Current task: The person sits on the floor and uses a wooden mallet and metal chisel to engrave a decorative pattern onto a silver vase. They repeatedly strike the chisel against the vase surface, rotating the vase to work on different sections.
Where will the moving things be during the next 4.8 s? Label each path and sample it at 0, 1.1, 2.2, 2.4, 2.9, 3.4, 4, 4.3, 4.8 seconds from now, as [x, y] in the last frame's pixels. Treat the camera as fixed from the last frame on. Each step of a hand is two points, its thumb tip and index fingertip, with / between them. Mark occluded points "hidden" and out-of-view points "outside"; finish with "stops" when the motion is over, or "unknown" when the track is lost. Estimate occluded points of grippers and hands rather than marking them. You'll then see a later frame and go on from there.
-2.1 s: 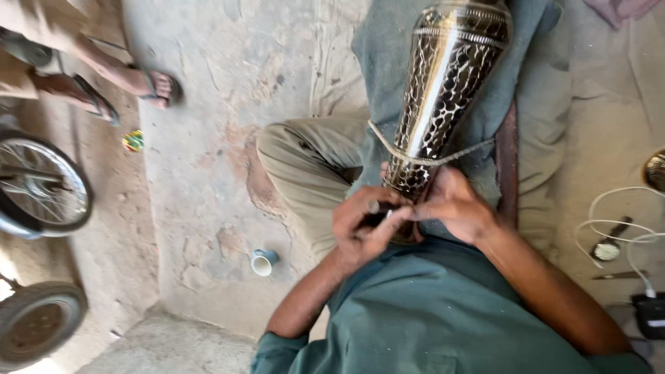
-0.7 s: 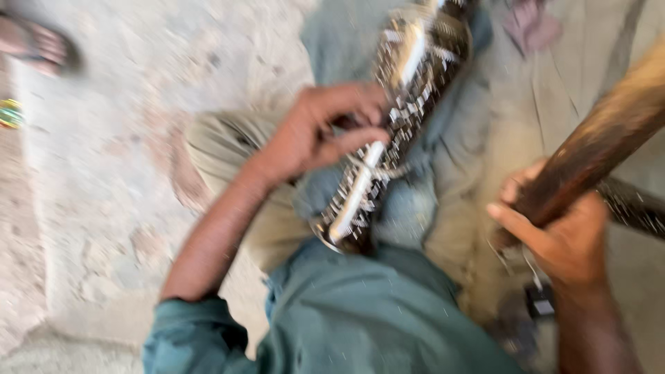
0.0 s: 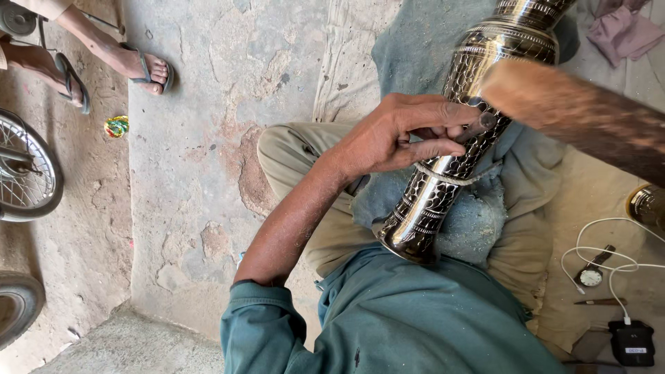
wooden mallet stick: [592, 119] outside [634, 80] [617, 90] outside outside outside outside outside
metal chisel: [476, 126] [487, 117] [470, 105] [468, 109] [478, 88] [538, 71] [572, 92] [567, 98] [568, 100]
left hand: [458, 156]/[482, 115] [477, 146]/[492, 111] [463, 135]/[478, 93] [464, 134]/[470, 103] [483, 127]/[494, 78] [530, 109]/[544, 60] [555, 122]/[582, 79] [551, 124]/[577, 82] [547, 126]/[584, 81]
right hand: [519, 132]/[523, 105] outside outside outside outside outside outside outside outside

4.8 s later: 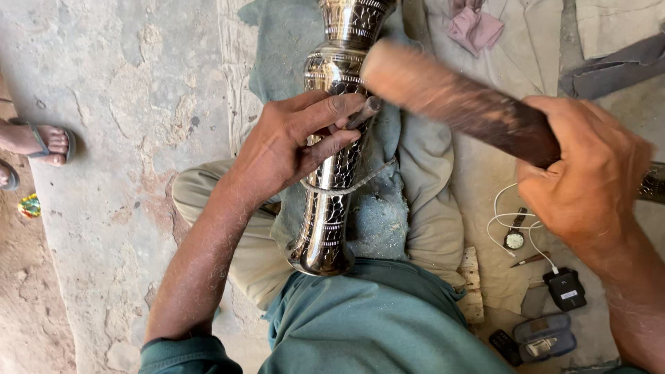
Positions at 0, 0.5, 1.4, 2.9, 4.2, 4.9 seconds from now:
wooden mallet stick: [465, 106] [483, 97] [407, 193] [516, 104] [423, 68] [428, 54]
metal chisel: [362, 114] [336, 123] [293, 249] [329, 97] [345, 95] [340, 95]
left hand: [356, 140]/[365, 97] [337, 145]/[337, 119] [315, 254]/[304, 246] [336, 128]/[336, 98] [340, 121]/[342, 77] [336, 121]/[339, 80]
right hand: [525, 146]/[527, 110] [502, 156]/[514, 135] [319, 242]/[319, 190] [458, 191]/[485, 158] [490, 101]/[484, 64] [471, 104]/[466, 67]

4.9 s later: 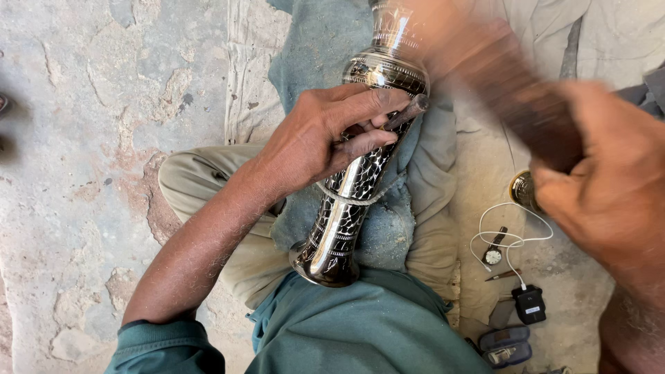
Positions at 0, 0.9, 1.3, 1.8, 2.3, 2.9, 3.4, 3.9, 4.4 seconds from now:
wooden mallet stick: [504, 88] [542, 99] [519, 70] [467, 73] [546, 77] [618, 87] [510, 102] [587, 76] [507, 108]
metal chisel: [405, 114] [399, 106] [403, 101] [402, 101] [400, 99] [400, 102] [399, 104] [401, 100] [395, 106]
left hand: [394, 140]/[408, 100] [391, 135]/[399, 89] [393, 130]/[408, 87] [391, 130]/[399, 89] [391, 131]/[402, 86] [391, 133]/[401, 92] [391, 132]/[399, 88] [390, 133]/[406, 84] [387, 131]/[400, 86]
right hand: [535, 144]/[538, 107] [574, 167]/[594, 128] [532, 132]/[548, 88] [520, 126]/[519, 72] [541, 138]/[552, 85] [566, 136]/[572, 119] [560, 150]/[565, 130] [566, 139]/[569, 133] [578, 153]/[571, 119]

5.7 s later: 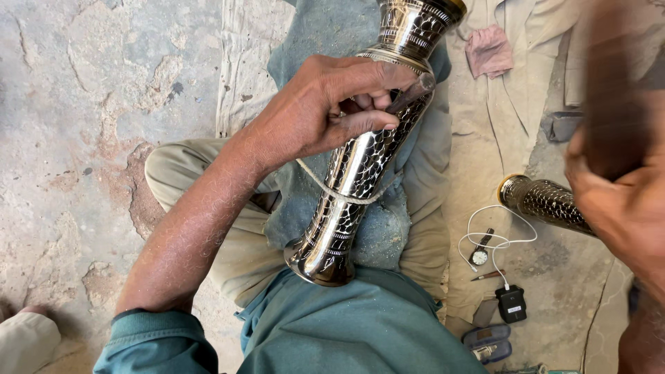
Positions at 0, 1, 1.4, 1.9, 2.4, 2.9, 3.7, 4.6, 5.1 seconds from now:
wooden mallet stick: [613, 88] [626, 96] [627, 130] [632, 162] [617, 115] [553, 124] [592, 110] [560, 112] [534, 109]
metal chisel: [410, 95] [404, 100] [411, 119] [423, 127] [420, 126] [420, 123] [421, 121] [415, 120] [415, 121]
left hand: [396, 125]/[412, 74] [390, 131]/[403, 85] [401, 146]/[414, 108] [411, 152]/[427, 111] [407, 151]/[425, 109] [404, 145]/[421, 103] [408, 145]/[424, 109] [401, 147]/[421, 105] [400, 145]/[418, 104]
right hand: [583, 147]/[609, 114] [573, 145]/[586, 116] [545, 168]/[568, 166] [577, 172]/[579, 162] [557, 177]/[571, 151] [556, 176]/[573, 145] [567, 161]/[591, 137] [556, 169]/[577, 145] [553, 163]/[561, 140]

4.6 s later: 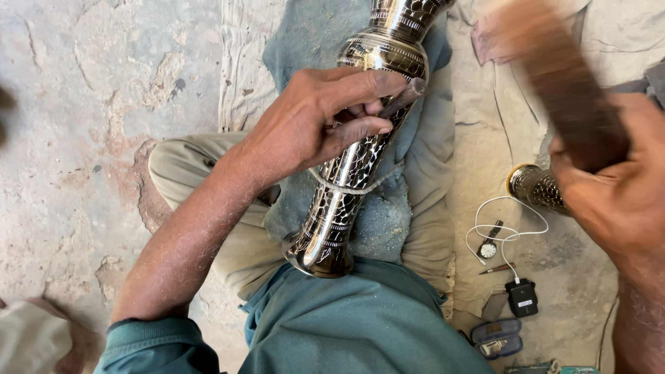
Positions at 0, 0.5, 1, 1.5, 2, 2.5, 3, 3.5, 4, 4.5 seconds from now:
wooden mallet stick: [563, 88] [533, 85] [509, 106] [552, 89] [611, 87] [631, 115] [514, 108] [631, 158] [622, 158] [586, 114]
metal chisel: [401, 99] [402, 99] [392, 107] [394, 103] [390, 103] [387, 104] [379, 109] [385, 97] [403, 95] [306, 145]
left hand: [388, 129]/[406, 82] [387, 127]/[403, 81] [384, 128]/[397, 87] [381, 129]/[391, 87] [378, 127]/[389, 85] [375, 133]/[386, 87] [371, 134]/[379, 91] [373, 129]/[377, 84] [383, 126]/[390, 85] [324, 184]/[321, 158]
right hand: [560, 150]/[581, 123] [555, 142]/[562, 117] [565, 149]/[566, 120] [568, 153]/[586, 126] [553, 141]/[571, 112] [559, 139]/[577, 122] [578, 154]/[587, 136] [561, 161]/[588, 153] [582, 136]/[598, 122] [502, 167]/[519, 144]

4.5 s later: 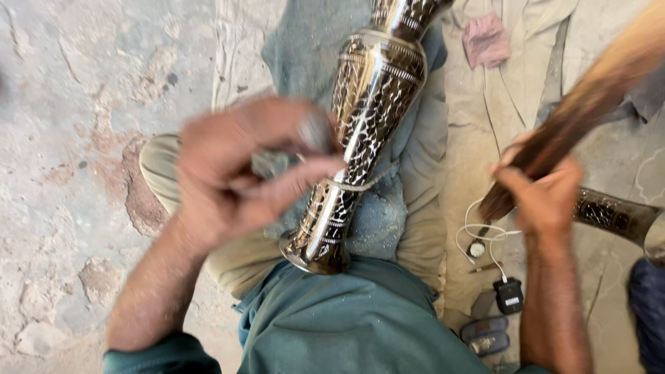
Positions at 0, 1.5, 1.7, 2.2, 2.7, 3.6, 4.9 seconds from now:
wooden mallet stick: [577, 114] [459, 185] [448, 199] [479, 222] [618, 89] [534, 95] [538, 96]
metal chisel: [317, 135] hidden [385, 258] [375, 285] [378, 280] [325, 136] [369, 123]
left hand: [334, 174]/[332, 148] [362, 255]/[375, 239] [374, 267]/[383, 257] [361, 300]/[379, 279] [357, 296]/[369, 278] [327, 159]/[330, 139] [369, 148]/[370, 117]
right hand: [497, 165]/[514, 143] [450, 182]/[448, 158] [436, 187]/[435, 184] [432, 256]/[452, 212] [562, 87]/[587, 75] [541, 27]/[530, 54] [473, 160]/[482, 153]

